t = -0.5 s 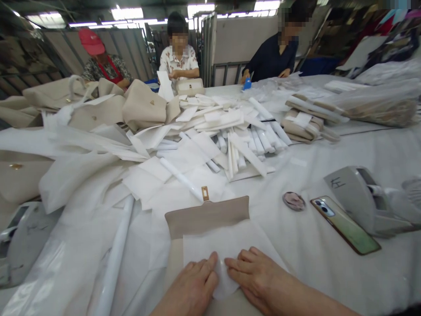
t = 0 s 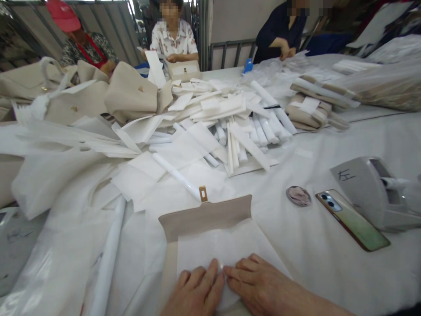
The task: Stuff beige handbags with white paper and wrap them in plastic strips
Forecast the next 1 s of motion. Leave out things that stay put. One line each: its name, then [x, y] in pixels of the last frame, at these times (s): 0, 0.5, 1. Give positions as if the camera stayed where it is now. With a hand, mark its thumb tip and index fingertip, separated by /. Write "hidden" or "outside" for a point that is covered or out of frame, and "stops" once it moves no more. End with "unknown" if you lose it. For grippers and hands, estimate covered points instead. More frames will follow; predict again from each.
left hand: [208, 291]/[225, 275] [217, 295]/[225, 277] [219, 308]/[225, 284]
right hand: [243, 295]/[226, 287] [242, 294]/[227, 286] [234, 290]/[238, 297]

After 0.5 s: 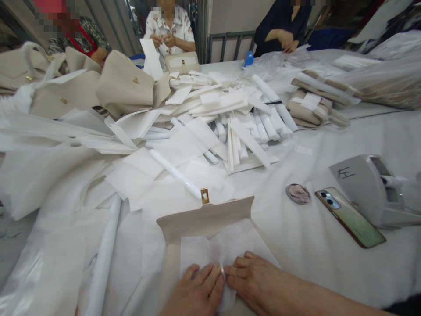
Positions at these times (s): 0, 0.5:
left hand: [217, 297]/[226, 277] [220, 311]/[225, 285]
right hand: [243, 295]/[228, 287] [235, 292]/[239, 299]

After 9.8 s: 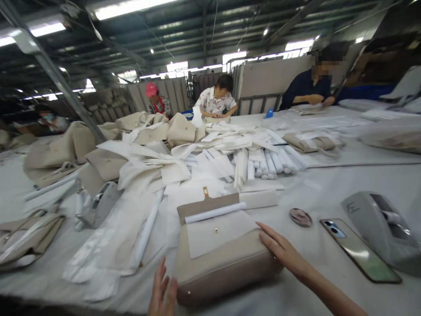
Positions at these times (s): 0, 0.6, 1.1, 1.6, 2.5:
beige handbag with gold clasp: [224, 253] [228, 262] [225, 253] [225, 252] [232, 260]
white paper roll: [216, 212] [221, 220] [213, 224] [214, 225] hidden
left hand: [167, 269]/[163, 257] [237, 301]/[224, 244] [223, 281]/[235, 263] unknown
right hand: [263, 231]/[258, 221] [246, 224]/[240, 218] [223, 223]/[221, 226] [221, 223]/[219, 226] [219, 227]/[220, 232]

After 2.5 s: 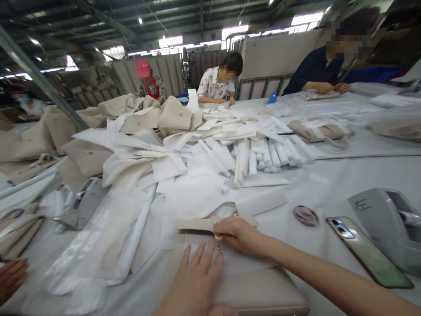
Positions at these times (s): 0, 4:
beige handbag with gold clasp: [234, 276] [218, 238]
left hand: [229, 298]/[220, 251] [169, 278]/[169, 272]

